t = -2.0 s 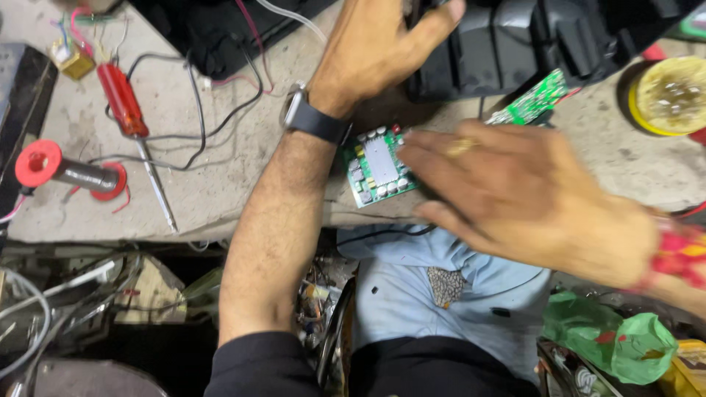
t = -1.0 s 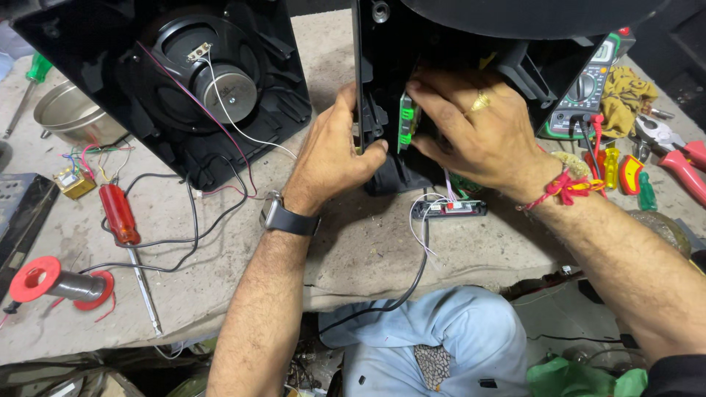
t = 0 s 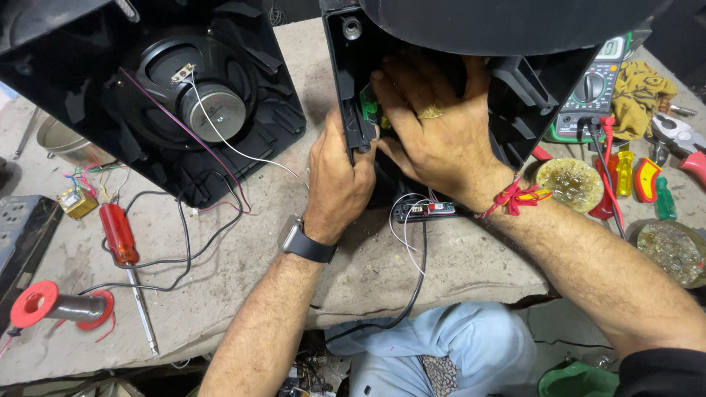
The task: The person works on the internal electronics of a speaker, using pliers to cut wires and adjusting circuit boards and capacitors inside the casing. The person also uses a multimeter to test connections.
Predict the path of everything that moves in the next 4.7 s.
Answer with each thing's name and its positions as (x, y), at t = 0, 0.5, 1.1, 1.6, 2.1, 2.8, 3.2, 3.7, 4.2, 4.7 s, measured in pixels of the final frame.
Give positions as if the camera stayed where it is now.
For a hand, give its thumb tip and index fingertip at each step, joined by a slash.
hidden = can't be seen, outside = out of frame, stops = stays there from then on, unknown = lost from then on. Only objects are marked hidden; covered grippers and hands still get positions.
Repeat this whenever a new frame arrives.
green amplifier circuit board with heatsink: (372, 105) (374, 102) (371, 87) (370, 86) (369, 86) (378, 85) stops
black plastic speaker casing half with control panel: (463, 77) (465, 81) (435, 53) (430, 66) (425, 79) (439, 37) (436, 38) (435, 35) stops
left hand: (369, 134)/(358, 103) (382, 132)/(357, 100) (370, 115)/(357, 100) unknown
right hand: (376, 137)/(384, 80) (377, 135)/(388, 73) (387, 122)/(381, 49) unknown

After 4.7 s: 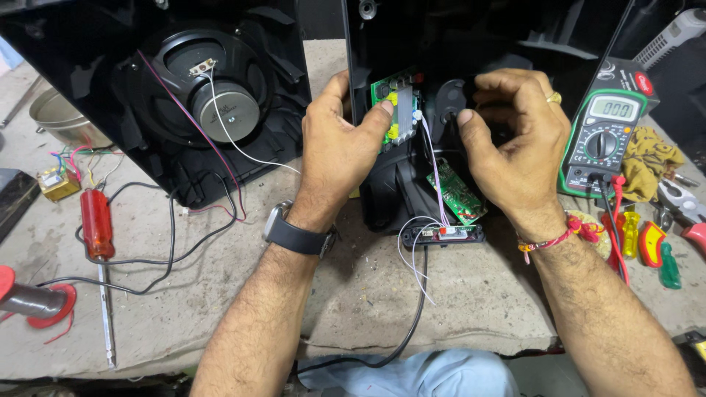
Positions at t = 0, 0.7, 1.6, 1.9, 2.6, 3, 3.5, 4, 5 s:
black plastic speaker casing half with control panel: (469, 72) (468, 94) (461, 90) (463, 94) stops
left hand: (385, 104)/(371, 70) (381, 107)/(377, 90) (383, 108)/(378, 88) (382, 109)/(378, 90) (386, 110)/(380, 88) (389, 111)/(384, 86) (388, 111)/(383, 86) (385, 113)/(381, 94) (384, 114)/(381, 97)
right hand: (468, 110)/(483, 88) (556, 90)/(547, 89) (519, 93)/(526, 90) (518, 99)/(524, 93) (502, 104)/(512, 101) (497, 104)/(510, 102) (490, 109)/(503, 105) (492, 110)/(504, 102) (490, 110)/(507, 95)

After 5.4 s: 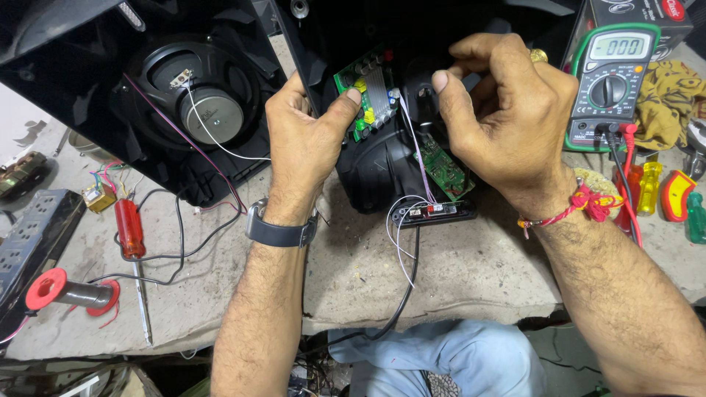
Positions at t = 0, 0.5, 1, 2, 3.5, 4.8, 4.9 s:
black plastic speaker casing half with control panel: (432, 61) (433, 59) (437, 60) (442, 72) (452, 78) (444, 67) (447, 64)
left hand: (355, 95)/(349, 77) (355, 95)/(348, 80) (357, 94)/(352, 71) (359, 101)/(353, 74) (355, 138)/(345, 112) (359, 142)/(344, 100) (362, 148)/(343, 100)
right hand: (446, 72)/(461, 52) (455, 71)/(466, 56) (457, 69)/(471, 57) (375, 154)/(383, 68) (377, 136)/(375, 80) (376, 137)/(373, 62) (378, 135)/(377, 59)

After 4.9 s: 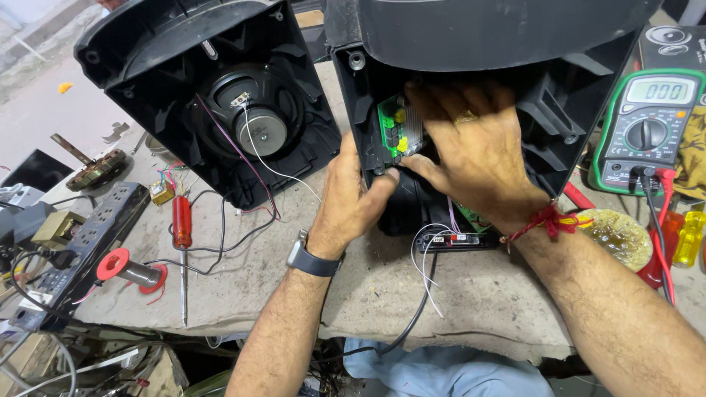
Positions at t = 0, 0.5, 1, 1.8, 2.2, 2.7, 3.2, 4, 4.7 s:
black plastic speaker casing half with control panel: (477, 101) (473, 106) (466, 111) (461, 113) (462, 113) (471, 104) (476, 99) (475, 105) (491, 99)
left hand: (389, 173)/(375, 128) (404, 191)/(378, 114) (366, 155)/(371, 112) (377, 185)/(373, 120) (392, 176)/(379, 120) (394, 165)/(378, 122) (394, 159)/(376, 120) (397, 162)/(375, 127) (395, 160)/(369, 108)
right hand: (405, 162)/(409, 94) (401, 167)/(399, 99) (396, 169)/(401, 104) (401, 172)/(407, 110) (416, 159)/(407, 108) (411, 143)/(416, 100) (411, 146)/(408, 92) (408, 152)/(417, 96) (424, 148)/(437, 87)

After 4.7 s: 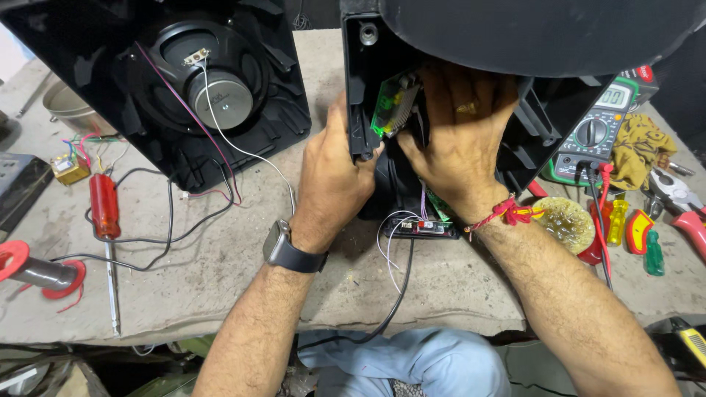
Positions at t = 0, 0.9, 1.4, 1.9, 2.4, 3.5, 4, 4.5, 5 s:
green amplifier circuit board with heatsink: (395, 105) (393, 100) (384, 103) (381, 94) (377, 71) (399, 117) (393, 131) (394, 107) (390, 118)
black plastic speaker casing half with control panel: (480, 88) (486, 86) (471, 88) (463, 82) (428, 60) (455, 110) (462, 123) stops
left hand: (377, 143)/(355, 84) (369, 139)/(356, 85) (393, 162)/(365, 87) (400, 101)/(368, 59) (376, 70)/(357, 40) (383, 105)/(361, 81) (391, 100)/(371, 80) (390, 97)/(377, 78) (384, 108)/(363, 98)
right hand: (403, 133)/(427, 71) (406, 129)/(416, 71) (402, 131)/(402, 76) (399, 123)/(405, 72) (472, 93)/(505, 55) (447, 132)/(459, 67) (410, 161)/(391, 69) (407, 153)/(405, 69) (408, 157)/(409, 80)

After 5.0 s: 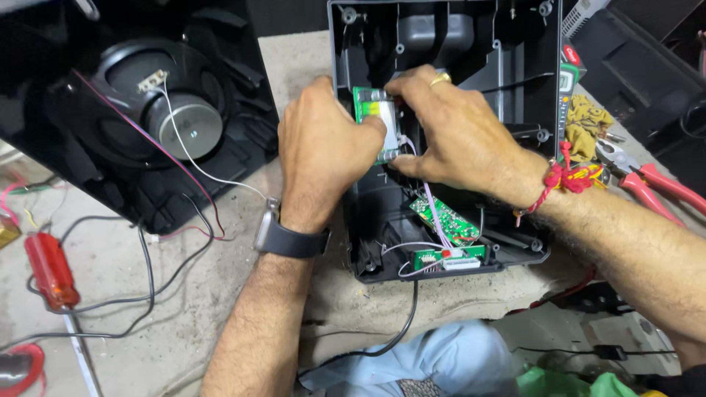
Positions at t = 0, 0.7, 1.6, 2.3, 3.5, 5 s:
green amplifier circuit board with heatsink: (377, 125) (390, 125) (386, 130) (397, 133) stops
black plastic speaker casing half with control panel: (447, 121) (460, 132) (451, 132) (461, 133) (466, 137) (469, 139)
left hand: (371, 116)/(346, 108) (384, 131)/(355, 108) (382, 132)/(358, 102) (389, 137)/(367, 99) (387, 134)/(361, 101) (387, 136)/(370, 101)
right hand: (398, 161)/(394, 86) (406, 165)/(411, 83) (400, 177)/(407, 86) (539, 239)/(560, 224) (420, 113)/(422, 95) (418, 132)/(427, 84)

